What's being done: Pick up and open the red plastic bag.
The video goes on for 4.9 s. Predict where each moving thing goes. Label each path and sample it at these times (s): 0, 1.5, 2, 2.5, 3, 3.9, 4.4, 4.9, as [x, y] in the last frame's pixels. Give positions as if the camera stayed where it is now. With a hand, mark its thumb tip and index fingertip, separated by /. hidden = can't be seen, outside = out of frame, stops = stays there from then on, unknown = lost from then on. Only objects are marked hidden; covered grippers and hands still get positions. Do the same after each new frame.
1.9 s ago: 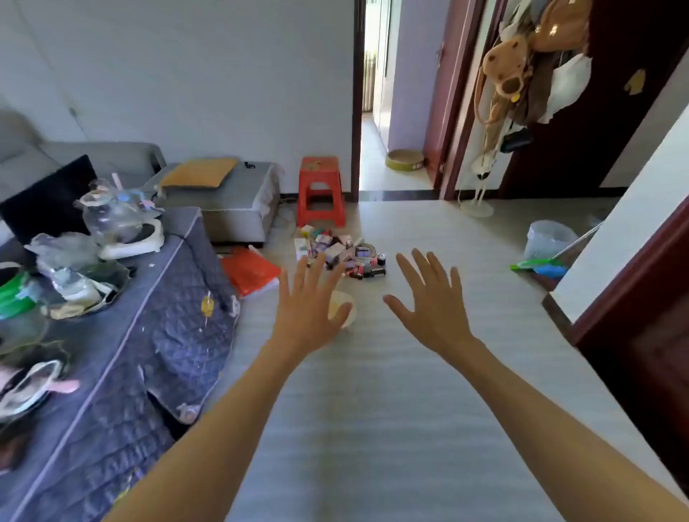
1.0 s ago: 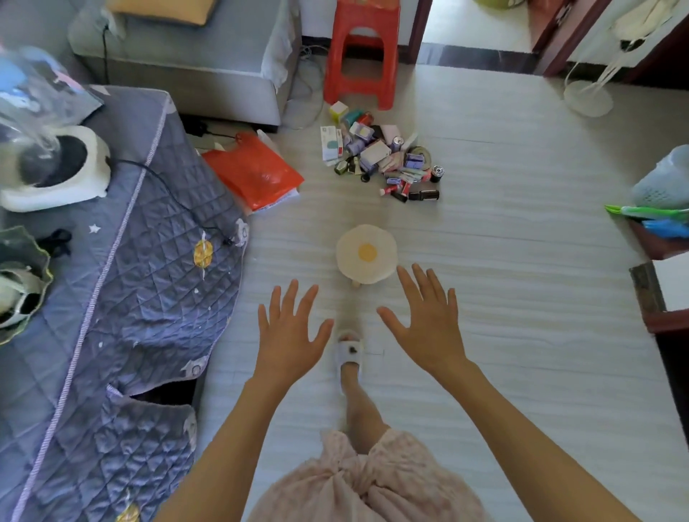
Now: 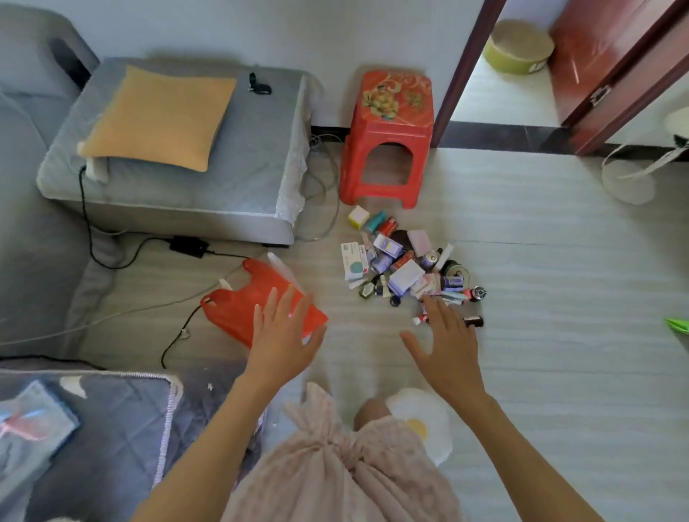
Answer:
red plastic bag: [254, 307] [254, 307] [254, 307] [254, 307] [254, 307] [277, 314] [296, 289] [352, 292]
left hand: [323, 325]/[308, 291] [338, 288]/[330, 279] [332, 283]/[322, 268] [304, 321]/[294, 307] [311, 316]/[303, 305] [255, 295]/[244, 287] [291, 271]/[289, 269] [342, 273]/[343, 273]
right hand: [403, 329]/[428, 292] [356, 276]/[349, 262] [349, 277]/[340, 260] [330, 300]/[318, 286] [304, 295]/[303, 289] [296, 300]/[288, 291] [296, 252]/[300, 260] [346, 257]/[345, 260]

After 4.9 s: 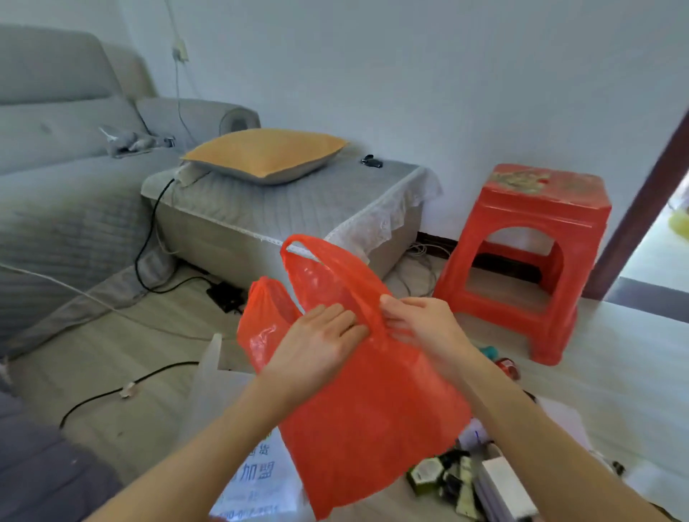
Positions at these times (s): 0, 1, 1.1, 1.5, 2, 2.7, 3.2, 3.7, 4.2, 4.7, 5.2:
red plastic bag: [361, 393] [383, 391] [384, 394] [367, 440] [359, 400] [348, 400] [361, 427] [341, 433] [316, 399] [340, 395] [372, 429]
left hand: [357, 336]/[359, 334] [354, 325]/[349, 324] [361, 331]/[348, 338] [341, 329]/[347, 329] [307, 319]/[312, 326] [300, 322]/[300, 327] [368, 339]/[375, 325] [329, 313]/[331, 322] [299, 304]/[299, 317] [300, 310]/[305, 314] [378, 368]/[376, 329]
right hand: [378, 299]/[375, 310] [390, 312]/[381, 308] [397, 309]/[388, 305] [356, 348]/[364, 322] [401, 322]/[405, 314] [403, 315]/[391, 322] [394, 309]/[386, 305] [345, 331]/[378, 327] [337, 356]/[355, 307] [392, 314]/[386, 315] [386, 306]/[385, 326]

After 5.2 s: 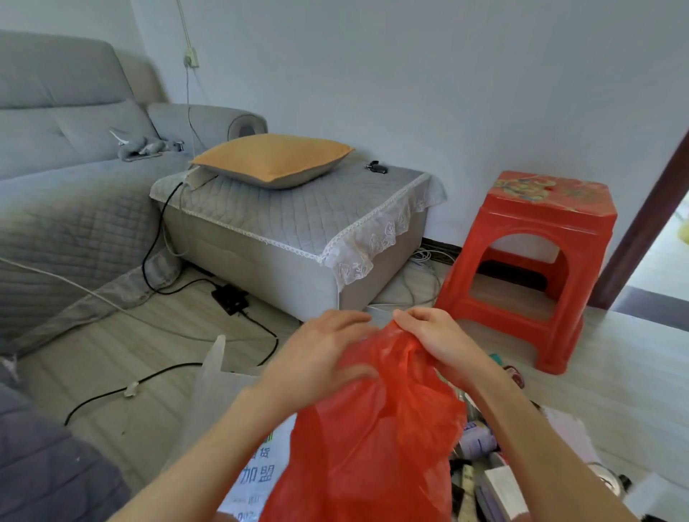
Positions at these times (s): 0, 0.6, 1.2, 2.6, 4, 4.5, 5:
red plastic bag: [371, 430] [382, 398] [340, 400] [326, 408] [365, 386] [386, 426] [341, 425]
left hand: [379, 371]/[377, 332] [336, 316]/[350, 319] [334, 328]/[326, 322] [293, 309]/[285, 318] [256, 303]/[260, 311] [365, 331]/[363, 331] [285, 333]/[301, 332]
right hand: [388, 310]/[387, 330] [402, 337]/[397, 321] [403, 303]/[419, 291] [379, 308]/[373, 305] [417, 301]/[408, 315] [385, 279]/[377, 296] [403, 329]/[405, 323]

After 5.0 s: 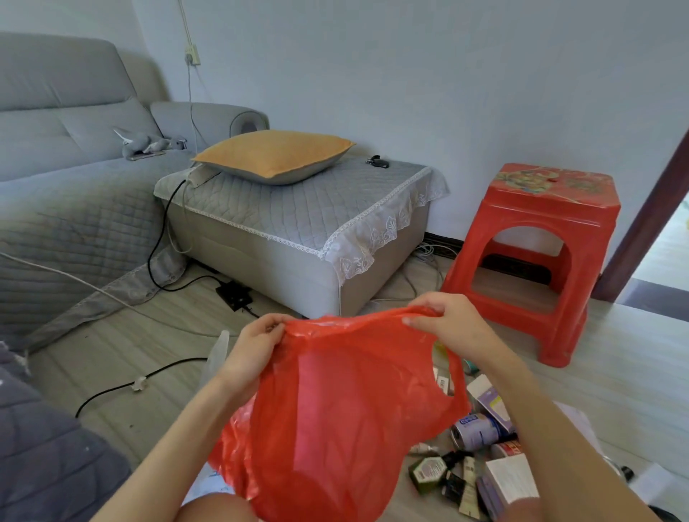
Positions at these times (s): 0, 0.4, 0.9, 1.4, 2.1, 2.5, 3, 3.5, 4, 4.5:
red plastic bag: [339, 414] [348, 414] [350, 410] [337, 384] [374, 410] [354, 381] [366, 413] [343, 398] [346, 410] [355, 422]
left hand: [284, 326]/[299, 324] [342, 344]/[325, 310] [321, 307]/[319, 311] [279, 296]/[292, 319] [322, 310]/[328, 308] [285, 303]/[301, 313] [337, 325]/[330, 313] [298, 315]/[292, 344] [269, 321]/[271, 317] [321, 314]/[333, 326]
right hand: [400, 321]/[402, 315] [402, 302]/[388, 311] [383, 290]/[384, 286] [368, 310]/[361, 307] [393, 298]/[403, 290] [389, 299]/[387, 293] [373, 299]/[357, 296] [384, 336]/[393, 299] [409, 314]/[407, 312] [377, 313]/[375, 306]

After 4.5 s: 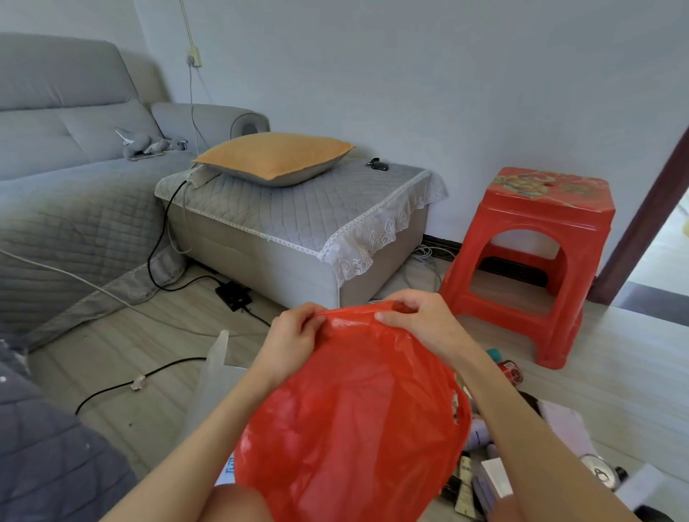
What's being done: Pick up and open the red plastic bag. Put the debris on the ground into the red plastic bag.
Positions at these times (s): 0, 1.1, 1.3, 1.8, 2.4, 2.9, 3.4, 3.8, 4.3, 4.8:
red plastic bag: [353, 420] [339, 401] [336, 395] [338, 393] [328, 391] [321, 399] [319, 387] [311, 383] stops
left hand: [320, 314]/[332, 326] [301, 305]/[301, 304] [311, 298]/[312, 295] [323, 327]/[329, 315] [370, 441]/[375, 431] [292, 416]/[297, 396] [317, 468]/[325, 438] [380, 458]/[390, 442] [377, 472]/[397, 444] [385, 465]/[393, 455]
right hand: [375, 314]/[374, 306] [426, 329]/[429, 324] [420, 335]/[421, 329] [400, 369]/[397, 366] [401, 374]/[392, 373] [403, 365]/[393, 356] [382, 360]/[390, 352] [440, 445]/[443, 425] [442, 502]/[434, 470] [427, 478]/[423, 448]

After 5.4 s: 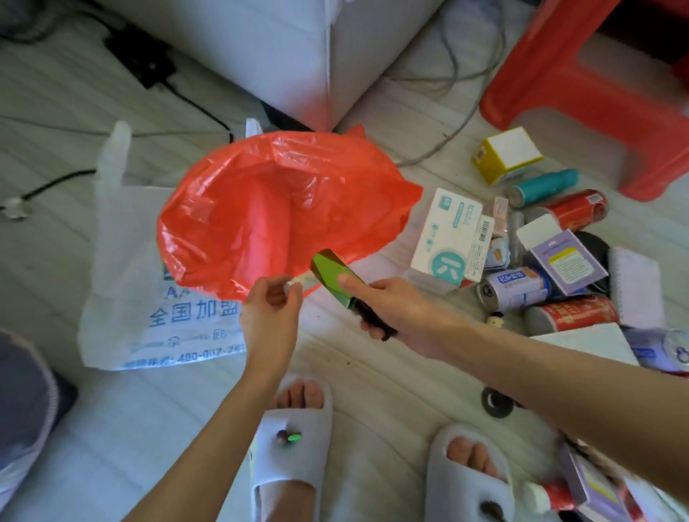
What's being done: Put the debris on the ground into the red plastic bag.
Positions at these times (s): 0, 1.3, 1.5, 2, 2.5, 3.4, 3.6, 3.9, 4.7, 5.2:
green pump bottle: [342, 282] [314, 214] stops
small white tube: [303, 283] [318, 256] stops
black keychain with round charm: [492, 396] [492, 396] [492, 396] [492, 396] [469, 350] [378, 347] [377, 346] [355, 307] [289, 230] [289, 230]
cream tube with black cap: [494, 322] [494, 322] [494, 322] [494, 322] [494, 322] [433, 320] [440, 322] [392, 310] [323, 222] [323, 222]
left hand: [292, 281]/[290, 275] [318, 303]/[312, 268] [372, 354]/[375, 329] [444, 369]/[459, 343] [440, 354]/[441, 354] [347, 350]/[346, 316] [346, 336]/[342, 305] [343, 310]/[348, 298] [362, 305]/[359, 283] [426, 302]/[439, 258]
right hand: [337, 275]/[353, 307] [378, 289]/[377, 276] [468, 346]/[467, 330] [485, 381]/[489, 356] [485, 372]/[475, 349] [447, 344]/[438, 325] [447, 338]/[449, 319] [397, 317]/[388, 312] [444, 281]/[439, 276] [473, 296]/[478, 266]

